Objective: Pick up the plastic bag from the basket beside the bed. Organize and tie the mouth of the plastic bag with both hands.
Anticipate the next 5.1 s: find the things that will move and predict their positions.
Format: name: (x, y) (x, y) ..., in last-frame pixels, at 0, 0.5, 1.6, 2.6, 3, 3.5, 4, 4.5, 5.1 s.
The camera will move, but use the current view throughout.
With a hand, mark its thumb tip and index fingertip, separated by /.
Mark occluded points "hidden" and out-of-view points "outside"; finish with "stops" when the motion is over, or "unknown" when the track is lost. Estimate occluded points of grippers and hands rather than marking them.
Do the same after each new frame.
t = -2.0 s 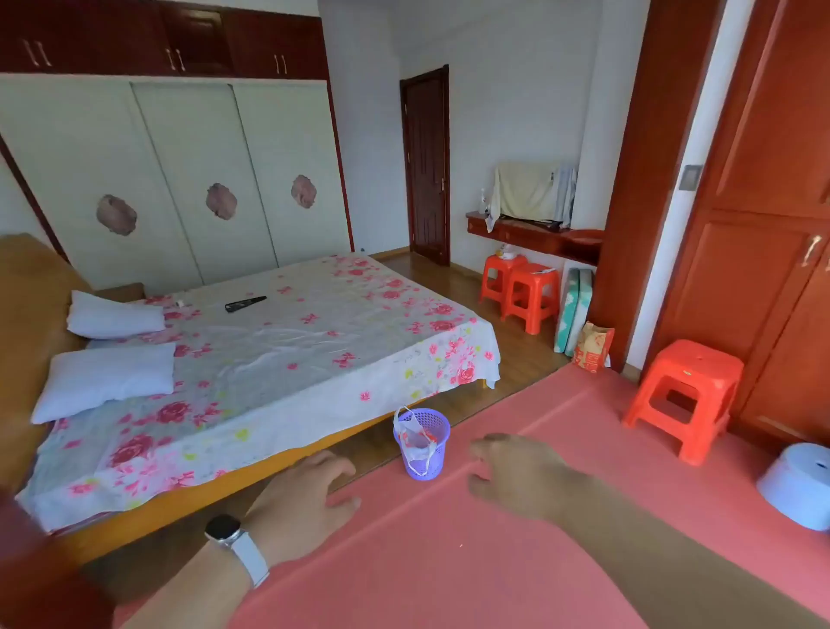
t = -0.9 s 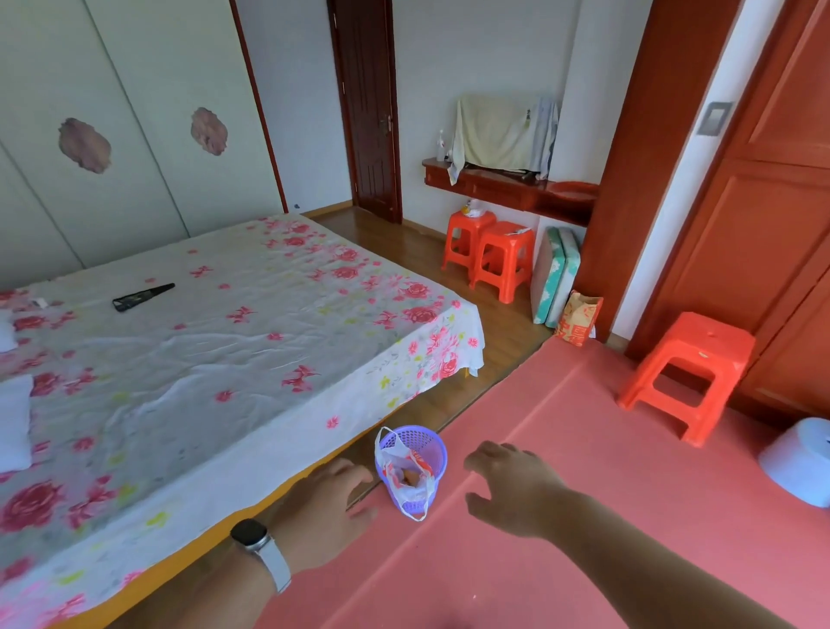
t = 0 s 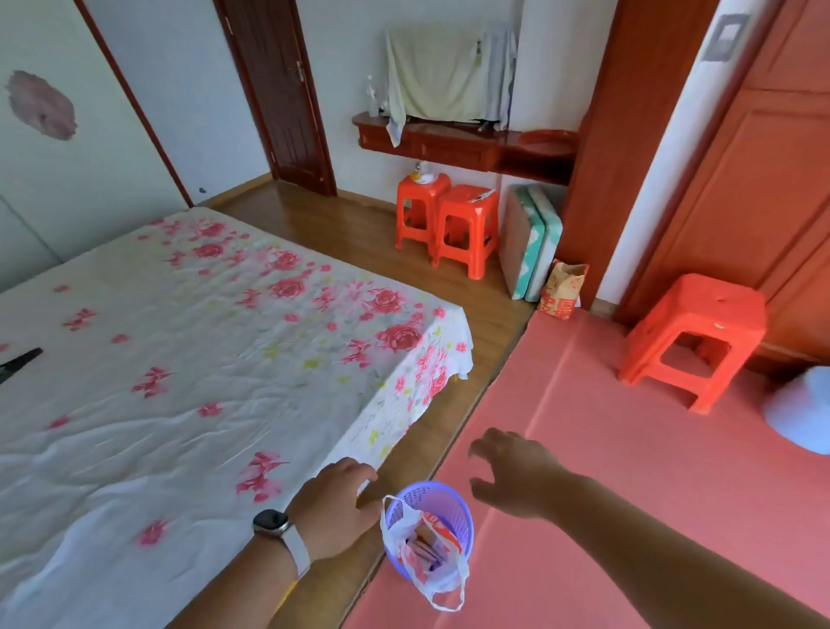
white plastic bag with red print: (428, 549) (428, 549) (425, 555) (427, 514) (429, 474) (419, 405) (387, 366) (375, 365) (340, 349)
left hand: (383, 500)/(378, 475) (378, 501)/(378, 500) (400, 532)/(392, 522) (401, 483)/(397, 487) (398, 446)/(402, 446) (391, 329)/(381, 343) (394, 190)/(416, 278) (378, 253)/(365, 243) (364, 237)/(358, 224)
right hand: (470, 478)/(466, 449) (427, 520)/(433, 502) (459, 574)/(458, 577) (456, 509)/(457, 521) (465, 452)/(469, 471) (464, 335)/(469, 345) (416, 197)/(405, 208) (352, 222)/(336, 225) (361, 215)/(359, 227)

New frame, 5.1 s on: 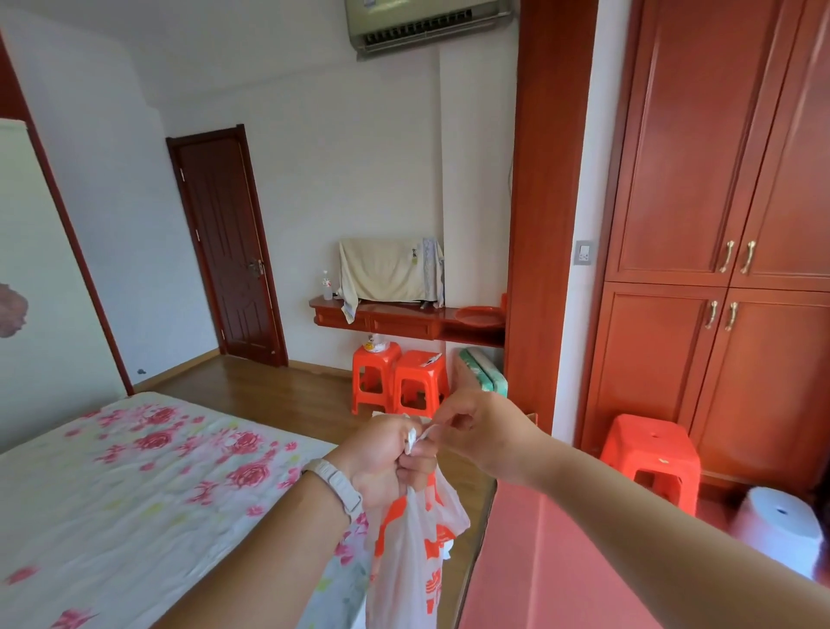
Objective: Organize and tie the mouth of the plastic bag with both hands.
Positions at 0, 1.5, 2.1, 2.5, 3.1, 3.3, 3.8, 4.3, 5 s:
white plastic bag with red print: (412, 545) (424, 522) (391, 526) (409, 518) (444, 524) (454, 537) (458, 557) (463, 607) outside
left hand: (424, 443)/(432, 438) (385, 378)/(376, 379) (383, 374)/(397, 387) (392, 387)/(407, 391) (378, 397)/(390, 394) (373, 404)/(388, 402) (328, 482)/(322, 486) (350, 474)/(354, 487) (441, 450)/(446, 471)
right hand: (428, 429)/(429, 439) (379, 394)/(380, 414) (395, 390)/(392, 388) (410, 360)/(406, 373) (459, 374)/(447, 374) (471, 386)/(466, 381) (576, 460)/(579, 458) (543, 465)/(552, 477) (439, 454)/(433, 445)

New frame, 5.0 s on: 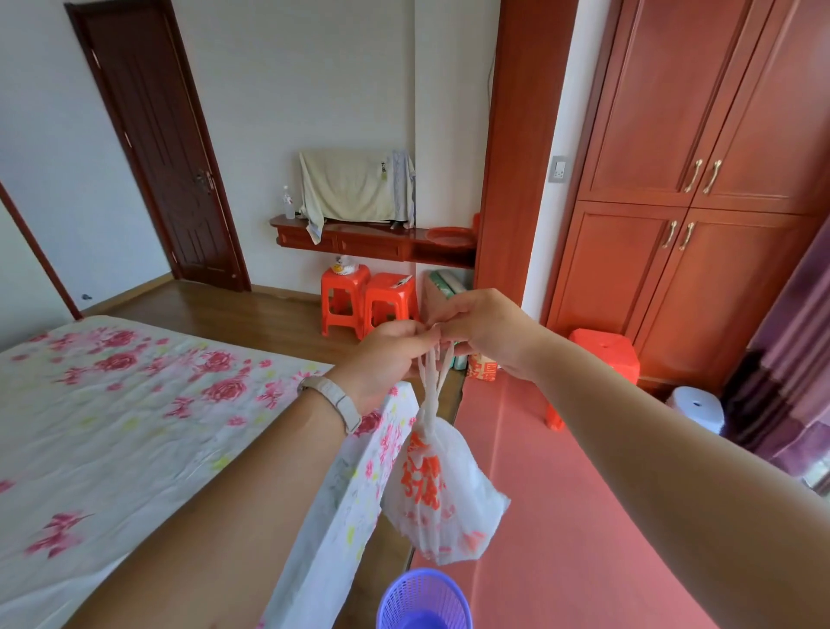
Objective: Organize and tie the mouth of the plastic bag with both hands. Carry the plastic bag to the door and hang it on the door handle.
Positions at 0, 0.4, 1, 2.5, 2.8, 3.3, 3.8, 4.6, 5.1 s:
white plastic bag with red print: (438, 490) (425, 503) (515, 485) (577, 310) (551, 279) (523, 249) (481, 222) (383, 209) (345, 208)
left hand: (438, 332)/(444, 350) (434, 339)/(437, 357) (528, 325)/(536, 337) (583, 253)/(589, 254) (555, 222)/(558, 225) (513, 204)/(517, 205) (467, 176)/(468, 179) (369, 168)/(372, 170) (324, 172)/(328, 174)
right hand: (436, 336)/(430, 329) (463, 354)/(455, 349) (504, 435)/(511, 406) (567, 308)/(563, 299) (542, 273)/(540, 268) (505, 245)/(503, 245) (463, 218)/(457, 217) (371, 205)/(366, 204) (328, 205)/(325, 208)

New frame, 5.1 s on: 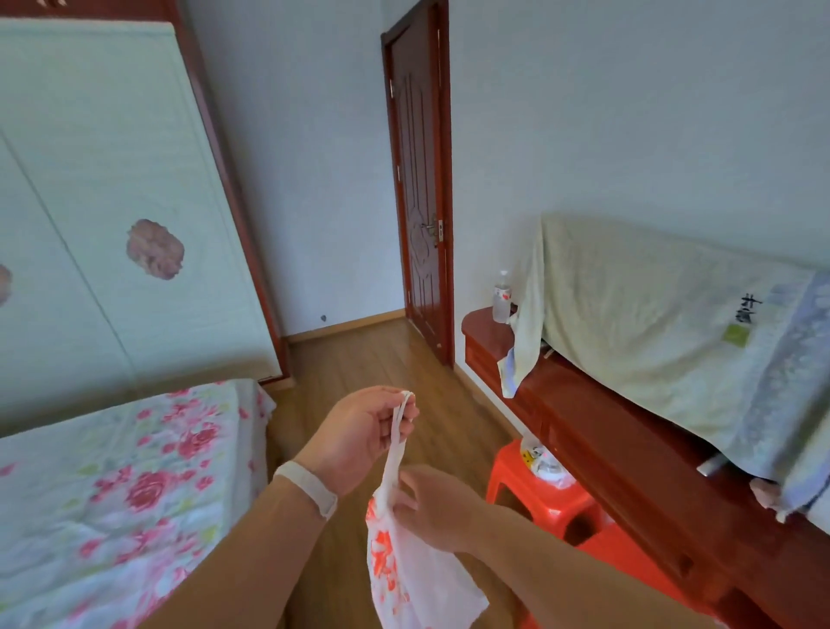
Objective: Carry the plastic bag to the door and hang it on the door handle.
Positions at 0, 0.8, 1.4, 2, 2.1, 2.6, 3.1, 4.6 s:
white plastic bag with red print: (415, 573) (359, 375) (320, 320) (350, 270) (352, 264) (362, 262) (356, 245) (419, 246)
left hand: (401, 399)/(420, 407) (351, 297)/(362, 299) (322, 262)/(330, 263) (348, 224)/(354, 228) (351, 220)/(357, 223) (362, 219)/(368, 222) (365, 210)/(369, 212) (431, 220)/(433, 224)
right hand: (390, 499)/(391, 488) (351, 358)/(351, 358) (324, 310)/(323, 310) (348, 266)/(346, 266) (351, 262)/(349, 262) (366, 257)/(366, 257) (366, 244)/(370, 243) (428, 250)/(433, 250)

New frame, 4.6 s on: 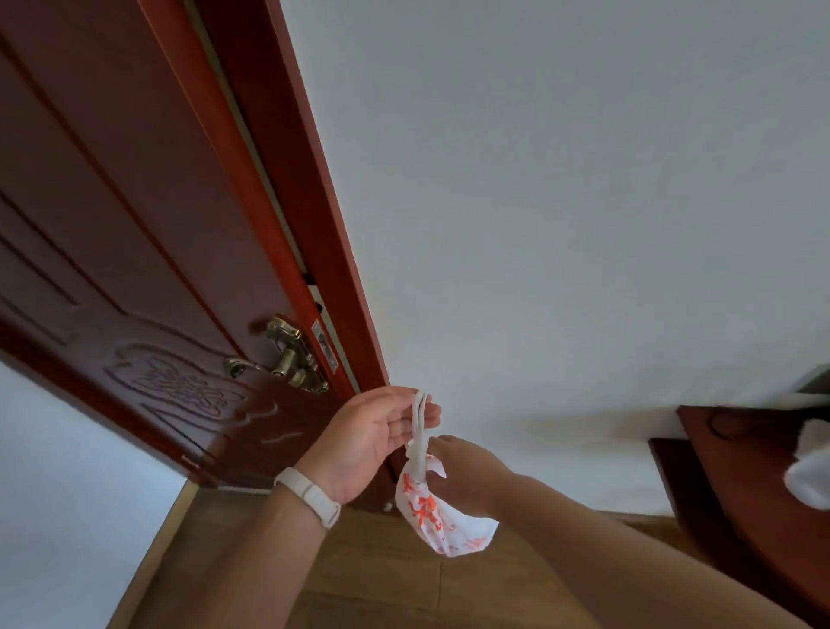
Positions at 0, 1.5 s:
left hand: (409, 393)/(431, 400) (436, 501)/(440, 502)
right hand: (423, 471)/(415, 449) (451, 524)/(453, 509)

